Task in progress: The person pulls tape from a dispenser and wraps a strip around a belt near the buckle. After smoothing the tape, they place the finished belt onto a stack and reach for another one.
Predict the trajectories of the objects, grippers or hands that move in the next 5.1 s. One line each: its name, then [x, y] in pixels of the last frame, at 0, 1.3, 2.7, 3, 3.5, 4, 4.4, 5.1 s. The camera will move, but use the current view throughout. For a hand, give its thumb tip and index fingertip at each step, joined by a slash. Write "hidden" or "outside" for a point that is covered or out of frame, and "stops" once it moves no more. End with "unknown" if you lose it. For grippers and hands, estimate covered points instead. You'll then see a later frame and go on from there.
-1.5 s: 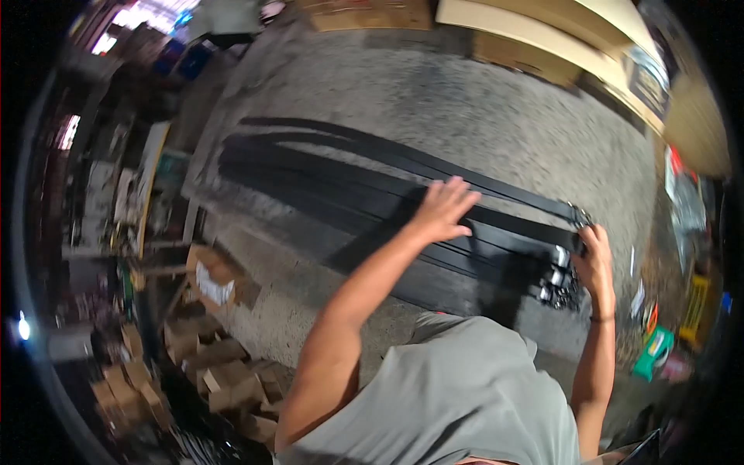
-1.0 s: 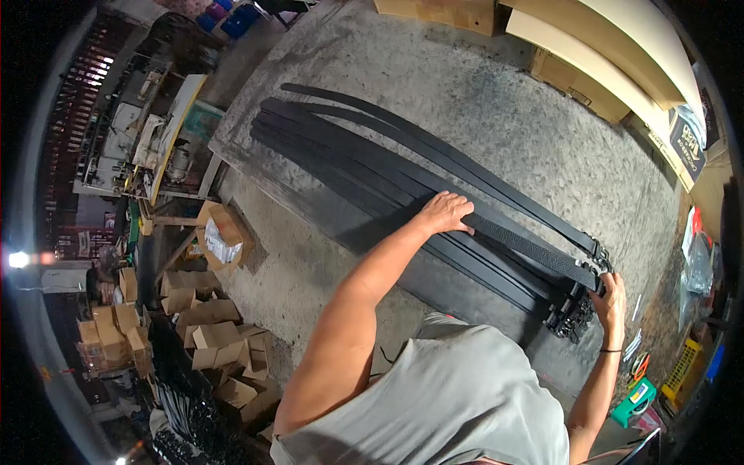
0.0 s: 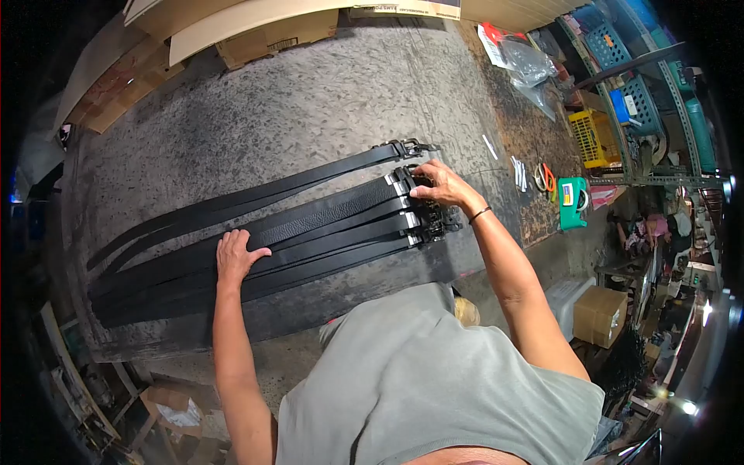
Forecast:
black belt with metal buckle: [262, 234] [241, 223] [331, 274] [356, 276] [376, 273] [377, 271] [371, 272] [369, 273]
left hand: [269, 253]/[245, 242] [257, 227]/[246, 211] [193, 326]/[173, 318] [251, 320]/[231, 313] [479, 262]/[474, 244] stops
right hand: [417, 193]/[415, 173] [469, 231]/[449, 191] [485, 253]/[478, 238] [487, 251]/[481, 234] [495, 252]/[498, 231] [494, 254]/[499, 236] stops

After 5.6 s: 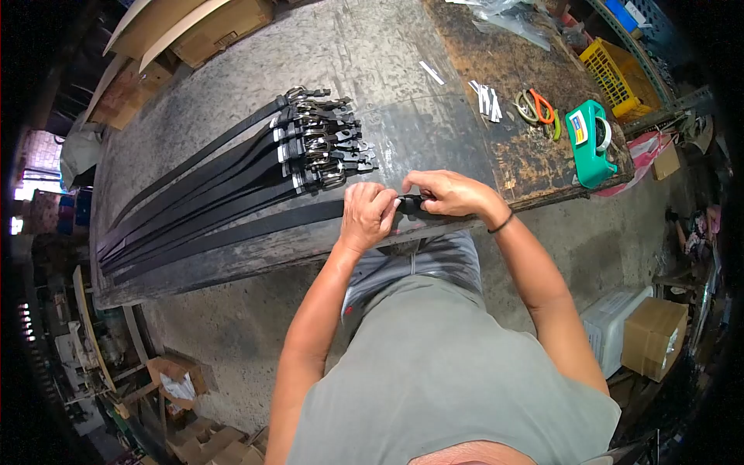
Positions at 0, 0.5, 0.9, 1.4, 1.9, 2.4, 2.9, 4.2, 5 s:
black belt with metal buckle: [258, 228] [258, 228] [258, 228] [260, 228] [258, 228] [285, 222] [285, 222] [243, 181] [307, 236]
left hand: [394, 203]/[393, 195] [395, 204]/[393, 198] [395, 203]/[392, 195] [413, 215]/[410, 181] [406, 211]/[398, 184] [356, 270]/[356, 271] [365, 296]/[354, 284] [214, 185]/[224, 171] [412, 120]/[402, 119]
right hand: [427, 202]/[409, 185] [424, 204]/[407, 193] [429, 209]/[413, 193] [439, 206]/[437, 178] [441, 207]/[439, 177] [494, 127]/[496, 123] [497, 114]/[504, 112] [345, 353]/[331, 335] [505, 118]/[510, 117]

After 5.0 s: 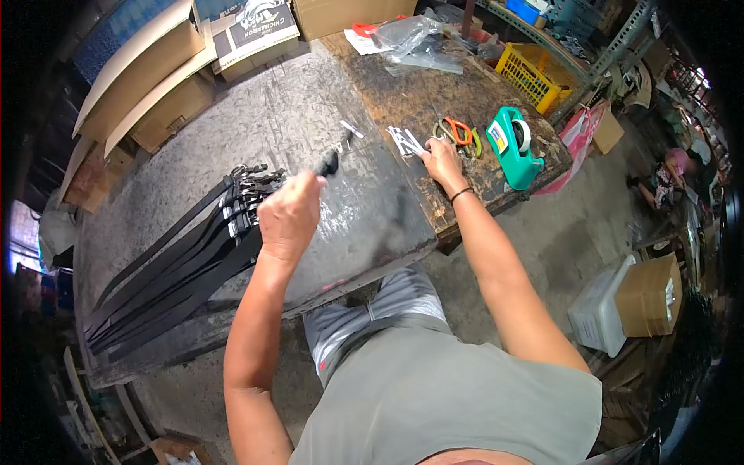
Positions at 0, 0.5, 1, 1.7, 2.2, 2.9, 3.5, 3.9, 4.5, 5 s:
black belt with metal buckle: [262, 296] [287, 299] [285, 327] stops
silver-white label strip: hidden [417, 175] [421, 177] [382, 272] [365, 284] [351, 295] stops
white label strip: hidden [412, 169] [403, 186] stops
silver-white label strip: hidden [410, 159] [397, 168] stops
left hand: [319, 181]/[311, 182] [338, 261]/[331, 246] [349, 274]/[354, 276] [355, 294]/[358, 292] [351, 292]/[352, 289] [355, 299]/[348, 291] [348, 296]/[349, 293] stops
right hand: [422, 153]/[428, 149] [417, 169]/[423, 165] [424, 186]/[428, 185] [375, 277]/[376, 269] [358, 287]/[362, 286] stops

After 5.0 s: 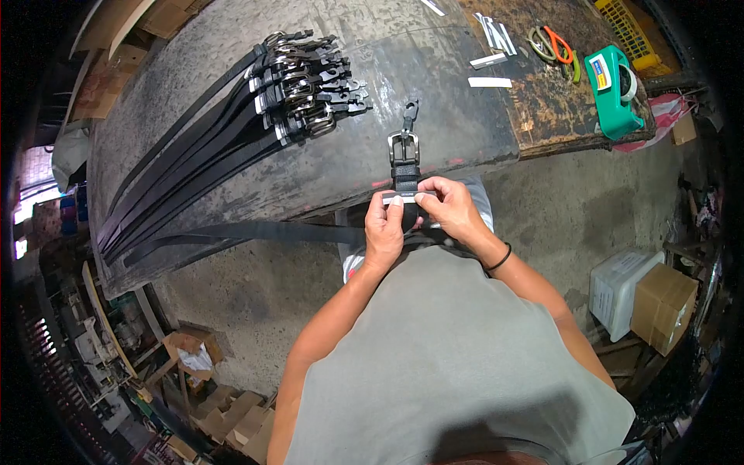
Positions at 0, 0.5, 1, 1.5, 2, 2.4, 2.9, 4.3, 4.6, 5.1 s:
black belt with metal buckle: [314, 232] [314, 232] [313, 233] [313, 234] [311, 237] [310, 237] [311, 234] [307, 219] stops
silver-white label strip: [407, 199] [407, 198] [406, 198] [406, 198] [406, 199] [406, 200] [407, 199] [418, 184] stops
left hand: [398, 195]/[402, 196] [393, 197]/[402, 197] [395, 196]/[399, 194] [396, 195]/[400, 194] [391, 193]/[403, 193] [394, 194]/[400, 197] [396, 193]/[405, 196] [404, 179]/[414, 184] [405, 182]/[414, 189] [407, 186]/[412, 190]
right hand: [419, 196]/[418, 193] [418, 196]/[417, 194] [417, 195]/[417, 194] [417, 195]/[417, 194] [417, 195]/[416, 194] [416, 196]/[416, 194] [416, 195]/[416, 196] [432, 177]/[424, 176] [431, 181]/[426, 183] [425, 183]/[425, 185]

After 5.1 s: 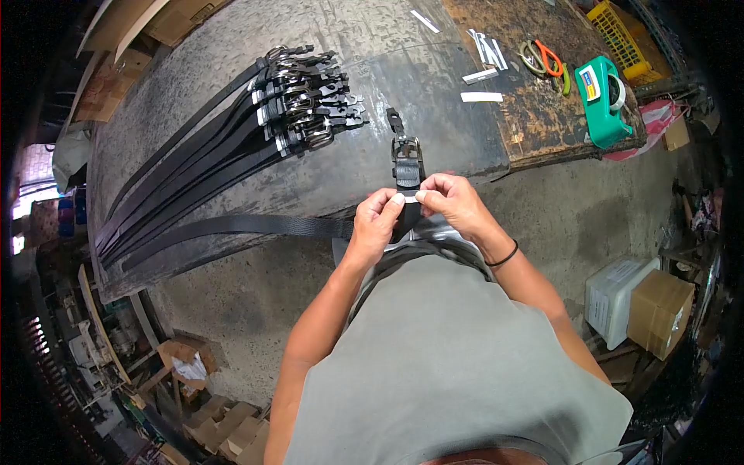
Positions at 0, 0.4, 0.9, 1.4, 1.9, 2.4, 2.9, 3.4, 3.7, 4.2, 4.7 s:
right hand: [418, 193]/[418, 196] [417, 192]/[416, 194] [416, 192]/[417, 194] [419, 196]/[420, 201] [416, 199]/[419, 205] [411, 197]/[415, 204] [411, 197]/[413, 202] [480, 171]/[476, 178] [609, 156]/[605, 160] [619, 113]/[616, 119] [629, 123]/[635, 120]

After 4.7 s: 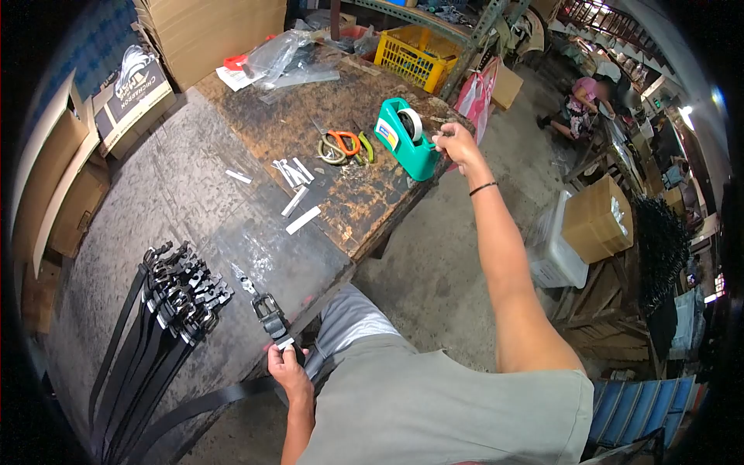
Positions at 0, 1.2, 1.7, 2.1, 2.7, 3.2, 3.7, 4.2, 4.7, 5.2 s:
piece of clear tape: [434, 139] [431, 192] [366, 305] [367, 307] [369, 303] [369, 312] [379, 297] [375, 314] [380, 304] [305, 327]
right hand: [433, 139]/[440, 129] [427, 207]/[428, 191] [367, 311]/[362, 299] [371, 308]/[373, 300] [371, 307]/[376, 304] [371, 315]/[374, 307] [379, 299]/[383, 296] [376, 313]/[378, 312] [381, 301]/[381, 300] [310, 325]/[313, 322]

